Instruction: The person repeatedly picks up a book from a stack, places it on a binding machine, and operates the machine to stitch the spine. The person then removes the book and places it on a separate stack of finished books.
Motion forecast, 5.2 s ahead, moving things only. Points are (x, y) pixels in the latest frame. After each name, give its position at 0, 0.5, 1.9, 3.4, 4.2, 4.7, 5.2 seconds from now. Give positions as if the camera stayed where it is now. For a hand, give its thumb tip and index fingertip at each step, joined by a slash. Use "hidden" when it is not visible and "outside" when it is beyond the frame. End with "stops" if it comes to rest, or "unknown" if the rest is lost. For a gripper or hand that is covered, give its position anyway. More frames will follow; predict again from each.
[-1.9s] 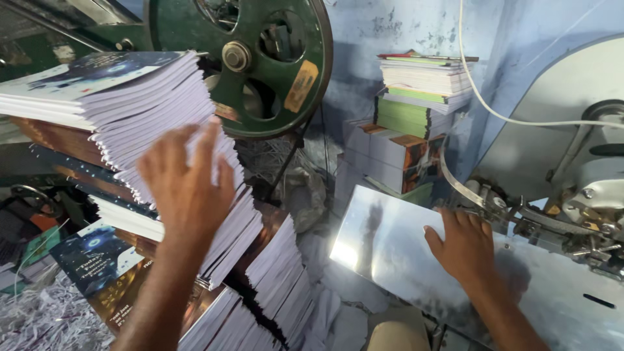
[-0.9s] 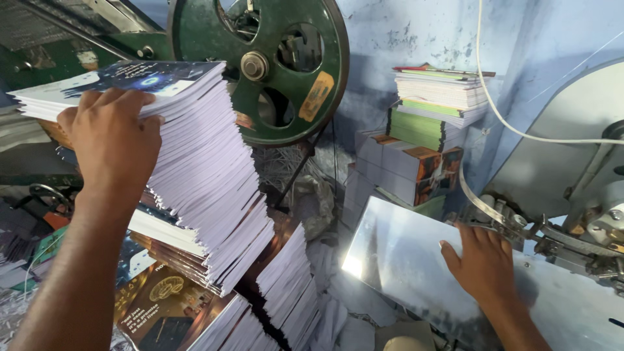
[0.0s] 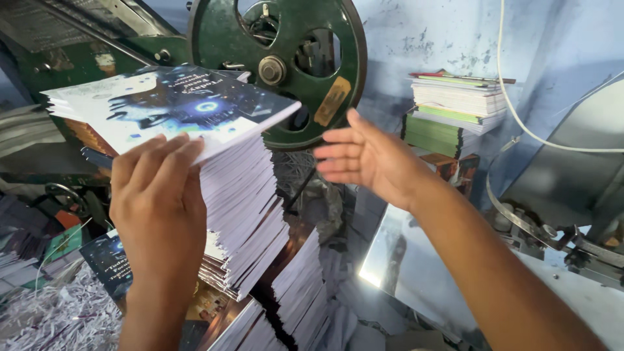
notebook with blue and white face cover: (180, 109) (199, 128) (373, 173) (509, 282) (552, 320) stops
left hand: (194, 160)/(195, 144) (216, 204)/(221, 184) (336, 185)/(336, 167) (486, 241)/(500, 221) (518, 273)/(566, 249) (527, 273)/(564, 263) (521, 283)/(564, 270)
right hand: (359, 113)/(328, 138) (304, 136)/(293, 142) (411, 241)/(410, 220) (574, 346)/(555, 337) outside outside outside

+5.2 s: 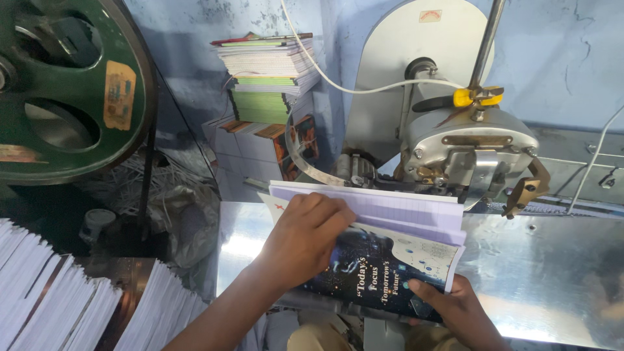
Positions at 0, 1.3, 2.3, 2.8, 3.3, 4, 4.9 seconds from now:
notebook with blue and white face cover: (366, 255) (358, 250) (341, 249) (330, 256) (309, 273) (262, 252) (223, 233)
left hand: (331, 237)/(352, 214) (299, 273)/(304, 256) (279, 275)/(285, 257) (253, 281)/(260, 262) (221, 297)/(231, 286) (142, 283)/(156, 267) (120, 248)/(132, 243)
right hand: (412, 282)/(407, 277) (420, 280)/(410, 275) (445, 309)/(427, 288) (427, 347)/(432, 308) (405, 329)/(389, 299) (359, 327)/(343, 301) (289, 270)/(282, 264)

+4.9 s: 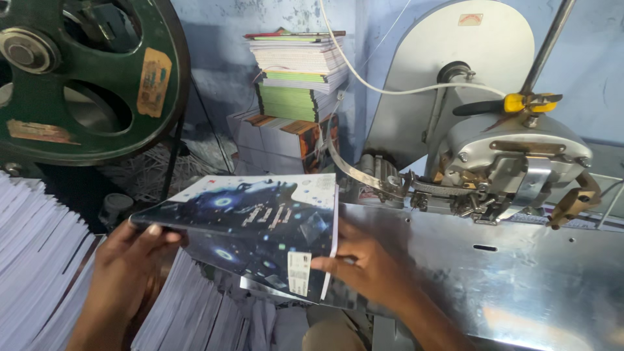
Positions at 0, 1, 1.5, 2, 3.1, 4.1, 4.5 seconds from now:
notebook with blue and white face cover: (255, 222) (320, 257) (344, 259) (398, 266) (439, 274) (443, 272) (467, 278)
left hand: (153, 229)/(165, 225) (266, 203)/(264, 205) (291, 206)/(275, 196) (338, 210)/(319, 201) (374, 218)/(356, 201) (375, 221)/(364, 205) (395, 232)/(388, 213)
right hand: (322, 265)/(314, 258) (383, 228)/(394, 236) (411, 232)/(431, 245) (468, 238)/(487, 249) (512, 252)/(522, 219) (517, 250)/(525, 216) (541, 254)/(549, 222)

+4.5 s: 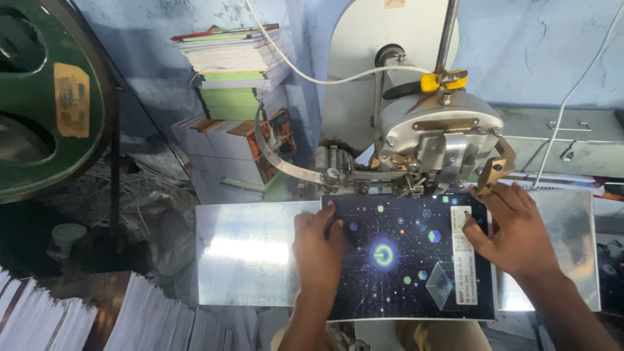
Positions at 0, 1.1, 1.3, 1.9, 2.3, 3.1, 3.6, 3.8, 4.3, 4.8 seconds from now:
notebook with blue and white face cover: (408, 256) (434, 257) (435, 257) (462, 256) (478, 257) (492, 256) (494, 257) (493, 258) (496, 253) (527, 245)
left hand: (338, 224)/(329, 205) (366, 224)/(359, 205) (367, 223)/(360, 205) (391, 226)/(386, 203) (405, 232)/(400, 211) (419, 233)/(411, 211) (421, 234)/(412, 212) (419, 236)/(412, 212) (419, 241)/(412, 208) (418, 243)/(412, 211)
right hand: (470, 222)/(474, 191) (459, 223)/(460, 190) (461, 224)/(461, 191) (450, 220)/(450, 190) (457, 219)/(464, 189) (471, 222)/(483, 197) (473, 221)/(484, 199) (474, 223)/(480, 200) (498, 233)/(493, 187) (533, 221)/(530, 192)

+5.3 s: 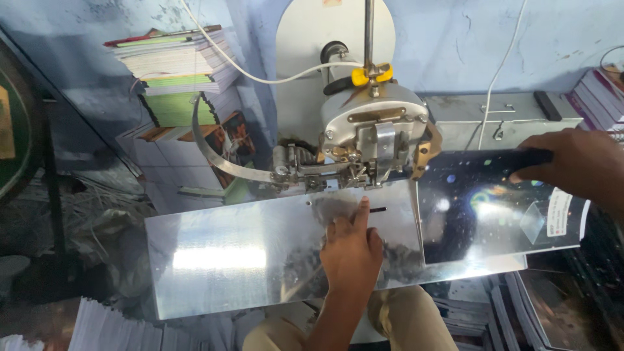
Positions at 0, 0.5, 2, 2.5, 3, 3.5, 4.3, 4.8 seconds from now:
notebook with blue and white face cover: (502, 205) (542, 184) (507, 185) (509, 184) (504, 194) (505, 210) (536, 212) (613, 212)
left hand: (374, 232)/(364, 200) (400, 236)/(379, 203) (478, 203)/(477, 204) (501, 191)/(495, 196) (479, 200)/(479, 210) (480, 204)/(485, 205) (476, 207)/(480, 212) (457, 203)/(458, 202)
right hand: (522, 179)/(527, 165) (580, 169)/(592, 159) (505, 220)/(508, 188) (491, 228)/(499, 199) (499, 244)/(506, 220) (537, 264)/(522, 255) (565, 277)/(557, 262) outside

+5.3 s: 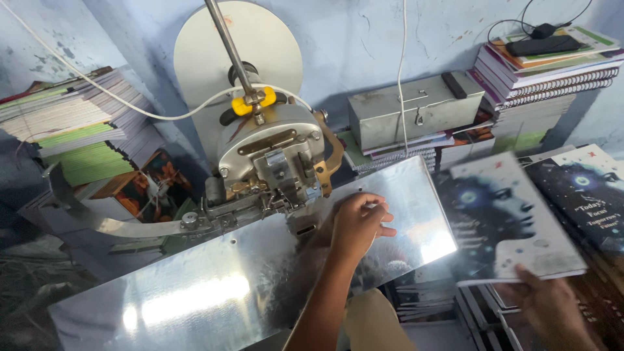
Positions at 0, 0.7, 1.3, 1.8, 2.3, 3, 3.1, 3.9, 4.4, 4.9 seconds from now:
left hand: (382, 206)/(385, 201) (384, 208)/(386, 202) (385, 208)/(388, 202) (384, 208)/(387, 202) (386, 209)/(387, 202) (360, 217)/(367, 206) (350, 219)/(356, 208) (231, 261)/(236, 249) (234, 261)/(239, 249) (217, 266)/(224, 255)
right hand: (524, 267)/(522, 256) (447, 272)/(444, 270) (459, 269)/(461, 271) (476, 220)/(465, 226) (476, 161)/(469, 160) (367, 188)/(366, 175) (365, 189)/(365, 175) (361, 192)/(361, 177) (354, 210)/(355, 183) (296, 272)/(279, 253)

